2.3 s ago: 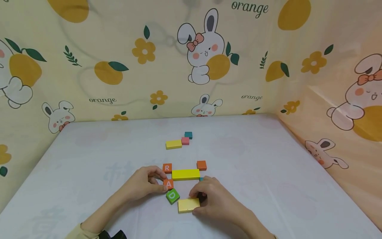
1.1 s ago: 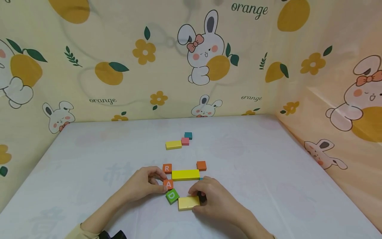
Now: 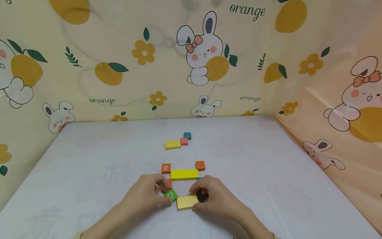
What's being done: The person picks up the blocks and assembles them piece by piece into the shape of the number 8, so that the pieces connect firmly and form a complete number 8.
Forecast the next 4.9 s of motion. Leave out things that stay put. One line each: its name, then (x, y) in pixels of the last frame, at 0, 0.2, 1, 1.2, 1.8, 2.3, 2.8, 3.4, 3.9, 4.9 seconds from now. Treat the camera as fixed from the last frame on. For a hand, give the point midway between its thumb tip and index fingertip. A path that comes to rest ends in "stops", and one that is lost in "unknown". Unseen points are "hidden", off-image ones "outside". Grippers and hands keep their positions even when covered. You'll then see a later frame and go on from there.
right hand: (195, 201) (195, 201) (194, 201) (195, 200) (208, 192) (206, 195) (205, 195) (207, 196) (208, 196) (193, 202)

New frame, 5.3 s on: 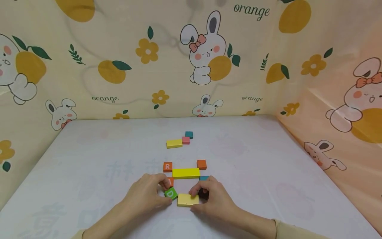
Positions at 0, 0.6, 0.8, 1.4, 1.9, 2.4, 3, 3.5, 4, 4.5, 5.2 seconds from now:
left hand: (174, 196) (175, 196) (175, 197) (174, 191) (164, 164) (169, 166) stops
right hand: (194, 202) (194, 202) (194, 202) (194, 202) (194, 202) (195, 203) (195, 202) (203, 163) (207, 131) (202, 134) (197, 135)

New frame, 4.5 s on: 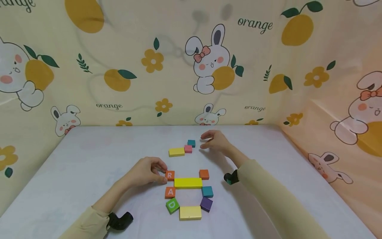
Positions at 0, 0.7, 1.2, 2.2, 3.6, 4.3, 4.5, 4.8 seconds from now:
teal square block: (192, 143) (192, 143) (192, 143) (196, 155) (200, 165) stops
right hand: (204, 142) (199, 143) (198, 143) (200, 154) (205, 164) (207, 163) (208, 167) (209, 172)

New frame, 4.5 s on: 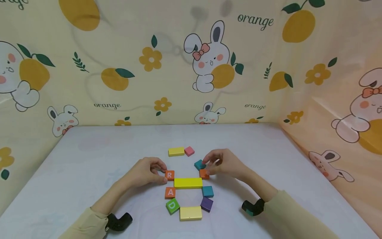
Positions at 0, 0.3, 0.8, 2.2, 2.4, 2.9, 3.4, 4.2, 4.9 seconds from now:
pink square block: (189, 151) (189, 151) (189, 151) (189, 151) (190, 151) (186, 152) (168, 159) (171, 166) (171, 165)
left hand: (170, 175) (170, 175) (170, 175) (194, 149) (194, 150) (188, 151) (170, 158) (173, 165) (174, 163)

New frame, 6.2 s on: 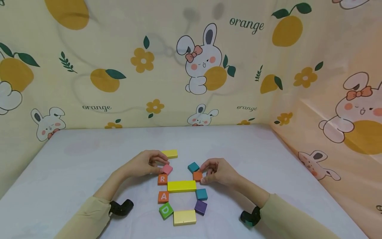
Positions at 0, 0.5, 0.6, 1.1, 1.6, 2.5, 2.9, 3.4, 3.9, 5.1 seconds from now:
short yellow rectangular block: (170, 154) (170, 154) (170, 154) (170, 154) (170, 154) (170, 154) (170, 154) (171, 154) (177, 157) (180, 163)
left hand: (170, 166) (169, 166) (169, 165) (166, 155) (162, 147) (165, 153) (165, 153) (170, 154) (176, 155) (181, 160)

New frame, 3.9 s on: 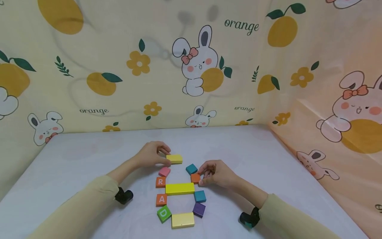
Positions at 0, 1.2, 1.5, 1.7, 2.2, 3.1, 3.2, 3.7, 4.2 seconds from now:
left hand: (174, 157) (179, 162) (177, 159) (172, 158) (164, 164) (166, 166) stops
right hand: (202, 178) (202, 178) (202, 178) (202, 178) (202, 178) (203, 165) (202, 164) (198, 166) (198, 166)

